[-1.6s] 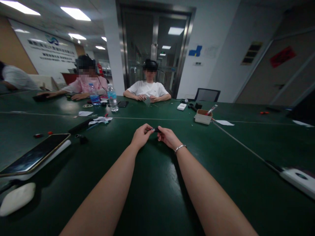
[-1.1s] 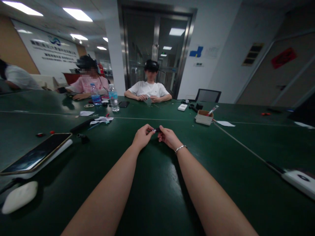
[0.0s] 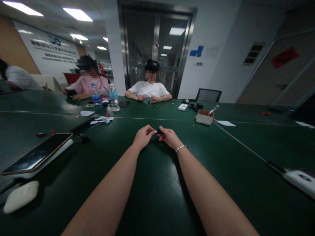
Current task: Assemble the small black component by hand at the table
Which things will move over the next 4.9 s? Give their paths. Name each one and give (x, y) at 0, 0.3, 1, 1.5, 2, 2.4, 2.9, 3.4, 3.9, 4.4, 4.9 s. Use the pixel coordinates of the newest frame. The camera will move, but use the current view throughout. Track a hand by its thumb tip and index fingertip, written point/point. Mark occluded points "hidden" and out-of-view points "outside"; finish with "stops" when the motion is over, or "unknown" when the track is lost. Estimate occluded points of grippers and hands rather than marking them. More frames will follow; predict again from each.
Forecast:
right hand: (159, 126)/(159, 131) (159, 127)/(158, 131) (159, 127)/(158, 132) (158, 127)/(158, 132) (158, 127)/(157, 132) (158, 127)/(157, 132) (160, 129)/(158, 131) (159, 126)/(159, 133) (160, 124)/(161, 133) (160, 129)/(155, 126) (159, 129)/(158, 130)

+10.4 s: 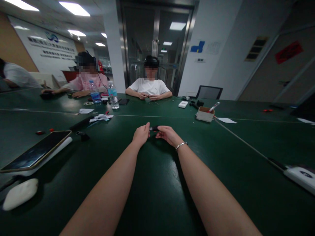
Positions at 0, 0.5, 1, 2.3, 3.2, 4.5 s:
left hand: (149, 122)/(149, 133) (153, 127)/(153, 124) (152, 126)/(152, 129) (148, 123)/(149, 134) (147, 123)/(148, 134) (154, 131)/(153, 129)

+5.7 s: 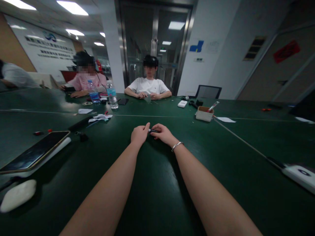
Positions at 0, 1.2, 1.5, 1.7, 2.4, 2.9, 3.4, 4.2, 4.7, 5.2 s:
small black plastic component: (155, 130) (160, 128) (158, 128) (158, 129) (156, 129) (158, 129) (155, 128) (153, 130) (166, 133) (214, 134)
left hand: (150, 123)/(148, 133) (152, 127)/(152, 129) (152, 125)/(151, 132) (152, 124)/(151, 133) (150, 123)/(148, 134) (153, 127)/(153, 127) (151, 123)/(148, 131) (149, 121)/(147, 132) (147, 121)/(147, 130) (164, 124)/(160, 126)
right hand: (150, 134)/(152, 130) (154, 130)/(154, 127) (154, 131)/(153, 127) (153, 132)/(152, 127) (152, 131)/(151, 128) (154, 130)/(153, 128) (152, 131)/(151, 127) (150, 132)/(150, 129) (165, 137)/(166, 134) (181, 128)/(182, 124)

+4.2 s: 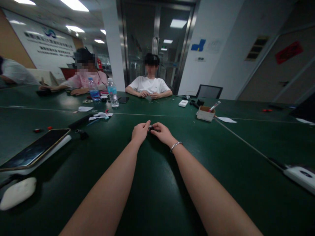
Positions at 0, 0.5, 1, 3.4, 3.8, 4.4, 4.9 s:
small black plastic component: (155, 129) (168, 132) (221, 135) stops
small black plastic component: (83, 134) (83, 134) (83, 134) hidden (158, 128) (156, 127) (159, 127)
left hand: (150, 120)/(148, 131) (148, 120)/(148, 129) (165, 123)/(161, 126) (142, 129)/(141, 125) (161, 131)/(160, 129) (154, 123)/(152, 121) (157, 126)/(157, 125)
right hand: (151, 131)/(151, 128) (166, 136)/(167, 133) (183, 127)/(183, 123) unknown

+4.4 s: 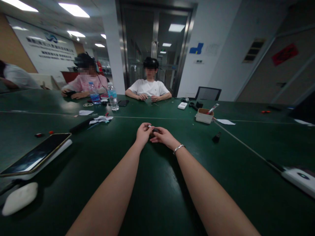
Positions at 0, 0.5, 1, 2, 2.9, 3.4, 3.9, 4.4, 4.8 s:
small silver metal piece: (150, 127) (152, 128) (155, 130) (154, 132) stops
left hand: (153, 126)/(152, 125) (156, 130)/(156, 128) (157, 131)/(157, 128) (154, 127)/(153, 135) (156, 133)/(155, 129) (153, 129)/(155, 128) (151, 128)/(154, 130) (153, 129)/(155, 130) (154, 130)/(155, 130)
right hand: (153, 133)/(153, 129) (159, 129)/(160, 131) (160, 126)/(160, 134) (158, 133)/(158, 130) (159, 127)/(159, 133) (158, 129)/(159, 133) stops

